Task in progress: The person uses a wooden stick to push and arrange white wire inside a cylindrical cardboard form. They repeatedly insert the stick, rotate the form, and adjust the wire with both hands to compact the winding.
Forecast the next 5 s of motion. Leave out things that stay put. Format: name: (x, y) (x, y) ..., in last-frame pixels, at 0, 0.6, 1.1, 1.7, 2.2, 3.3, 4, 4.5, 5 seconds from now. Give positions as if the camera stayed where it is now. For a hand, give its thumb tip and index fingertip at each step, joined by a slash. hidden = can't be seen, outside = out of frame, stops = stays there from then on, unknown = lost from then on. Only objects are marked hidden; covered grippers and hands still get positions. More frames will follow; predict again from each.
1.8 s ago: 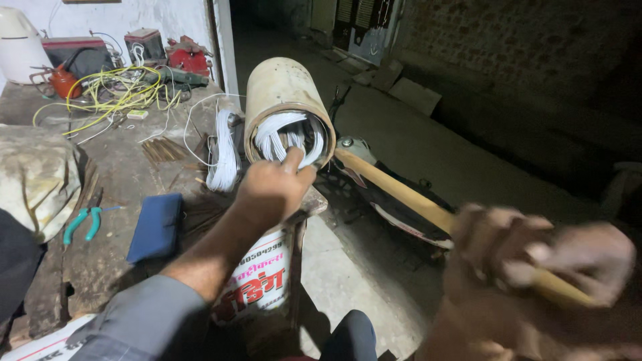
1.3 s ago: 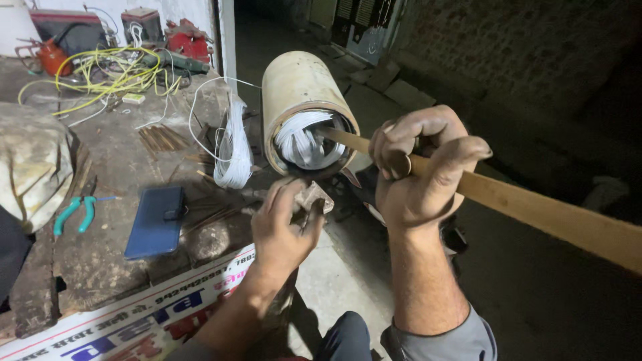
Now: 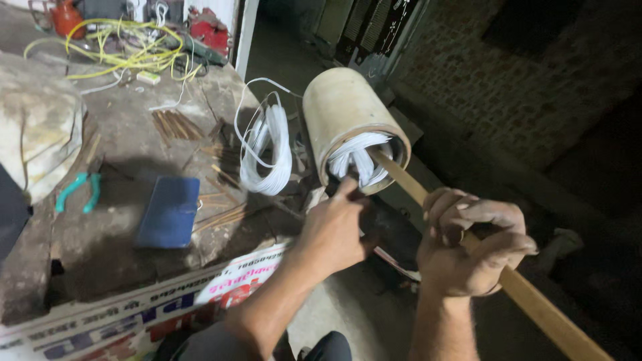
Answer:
long wooden stick: (497, 267) (500, 259) (515, 253) (488, 230) (500, 254) (508, 200) (390, 219) (358, 92) (367, 58)
beige cylinder with white wire windings: (351, 128) (351, 128) (351, 128) (351, 128) (351, 128) (351, 128) (351, 129) (350, 130) (336, 128)
left hand: (371, 235)/(361, 220) (366, 236)/(361, 209) (361, 231)/(359, 210) (393, 250)/(389, 223) (392, 239)/(386, 223) (349, 217)/(343, 215) unknown
right hand: (539, 251)/(470, 216) (626, 333)/(524, 277) (591, 279)/(484, 234) (493, 206)/(439, 198) (613, 284)/(495, 260) (413, 255)/(405, 266) (389, 229)/(405, 199) (388, 165)/(393, 136) (374, 140)/(375, 133)

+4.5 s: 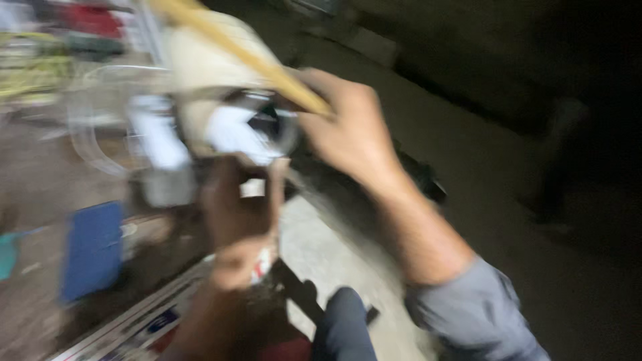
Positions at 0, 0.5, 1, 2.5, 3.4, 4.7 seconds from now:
long wooden stick: (216, 35) outside (80, 31) outside (57, 191) (98, 249)
beige cylinder with white wire windings: (231, 88) (220, 91) (215, 85) (235, 88) (239, 91) (233, 90)
left hand: (273, 171)/(255, 168) (234, 158)/(191, 128) (256, 163)/(191, 106) (268, 153)/(221, 103) (233, 122)/(212, 65) (223, 177)/(232, 154)
right hand: (296, 115)/(289, 77) (273, 89)/(272, 79) (247, 110)/(260, 75) (276, 96)/(277, 66) (256, 190)/(242, 137) (238, 198)/(238, 151)

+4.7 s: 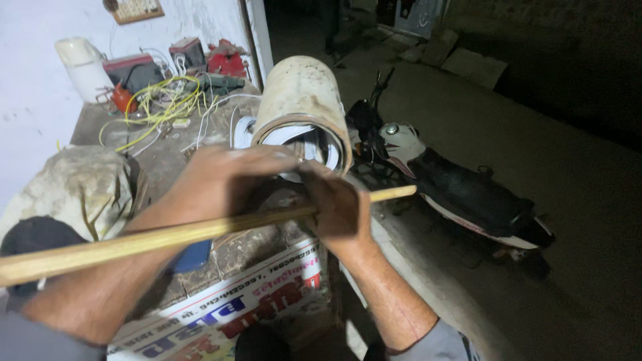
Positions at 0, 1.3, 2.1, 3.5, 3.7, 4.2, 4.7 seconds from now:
long wooden stick: (191, 234) (191, 318) (178, 279) (482, 138) (466, 113) (330, 79) (411, 118)
beige cylinder with white wire windings: (302, 115) (297, 120) (292, 121) (292, 101) (298, 98) (301, 97) (311, 118)
left hand: (284, 187)/(293, 169) (262, 138)/(254, 89) (273, 145)/(233, 101) (261, 129)/(243, 99) (296, 128)/(265, 87) (285, 113)/(272, 76) (293, 142)/(282, 103)
right hand: (299, 209)/(301, 167) (304, 273)/(285, 244) (317, 267)/(318, 247) (411, 196)/(402, 201) (396, 179)/(397, 177) (335, 172)/(355, 150) (356, 211)/(367, 197)

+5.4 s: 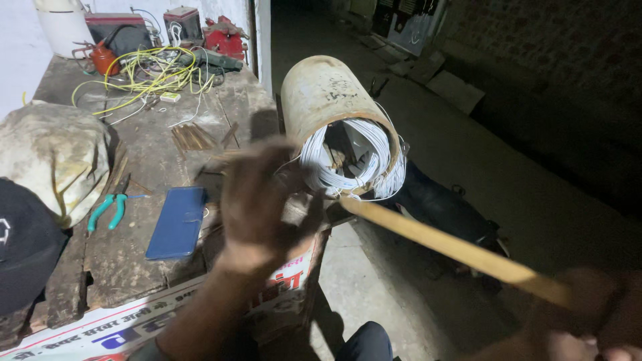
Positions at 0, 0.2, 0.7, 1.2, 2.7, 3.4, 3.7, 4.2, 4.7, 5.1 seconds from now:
long wooden stick: (481, 261) (504, 254) (542, 266) (508, 225) hidden (491, 273) (506, 278) (488, 295) (510, 310) (526, 310)
beige cylinder with white wire windings: (339, 125) (338, 126) (339, 126) (344, 125) hidden (324, 124) stops
left hand: (326, 189)/(313, 157) (355, 205)/(360, 167) (369, 214)/(377, 195) (331, 180)/(285, 122) (226, 199)/(190, 148) (290, 158)/(284, 112) (284, 159)/(273, 107) (291, 160)/(273, 110) (291, 160)/(269, 105) (284, 153)/(266, 103)
right hand: outside/(613, 304) outside/(638, 318) outside (518, 214)/(426, 192) unknown

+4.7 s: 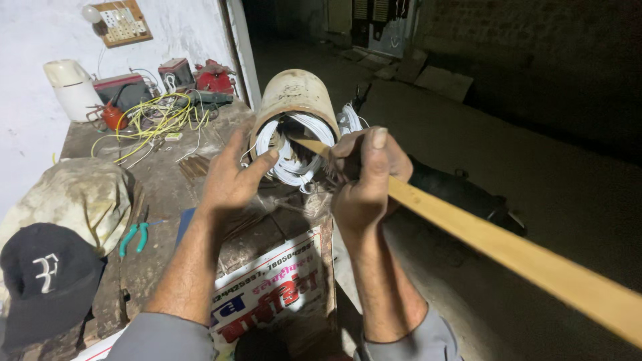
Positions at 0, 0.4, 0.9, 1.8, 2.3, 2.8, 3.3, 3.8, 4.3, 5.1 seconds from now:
long wooden stick: (451, 221) (465, 220) (474, 213) (464, 200) (480, 222) (493, 203) (485, 187) (492, 190) (453, 197) (463, 203)
left hand: (275, 154)/(251, 115) (270, 151)/(249, 115) (276, 160)/(246, 116) (276, 152)/(255, 116) (275, 148)/(250, 118) (272, 145)/(253, 119) (272, 146)/(250, 119) (269, 142)/(252, 116) (274, 148)/(253, 116) (278, 142)/(257, 112)
right hand: (386, 135)/(346, 155) (419, 143)/(374, 154) (410, 142)/(366, 157) (405, 134)/(368, 160) (440, 156)/(384, 173) (419, 131)/(369, 157) (416, 117)/(372, 143) (436, 124)/(386, 149) (381, 118)/(352, 141) (414, 132)/(378, 150)

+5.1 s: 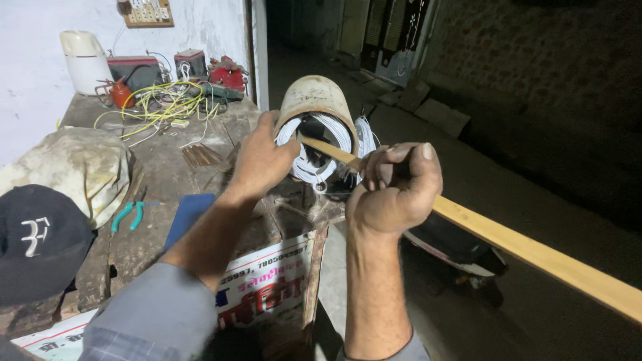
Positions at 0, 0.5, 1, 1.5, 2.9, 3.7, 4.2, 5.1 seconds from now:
long wooden stick: (466, 220) (458, 220) (473, 221) (457, 205) (481, 221) (466, 232) (493, 206) (485, 205)
left hand: (292, 142)/(277, 111) (298, 140)/(278, 107) (294, 133)/(277, 103) (298, 136)/(282, 105) (295, 136)/(279, 108) (297, 140)/(278, 110) (303, 133)/(280, 108) (294, 135)/(278, 104)
right hand: (430, 149)/(394, 160) (365, 123)/(349, 138) (425, 151)/(388, 163) (385, 122)/(364, 137) (427, 149)/(392, 160) (366, 124)/(350, 139) (431, 136)/(394, 155) (368, 113)/(348, 129)

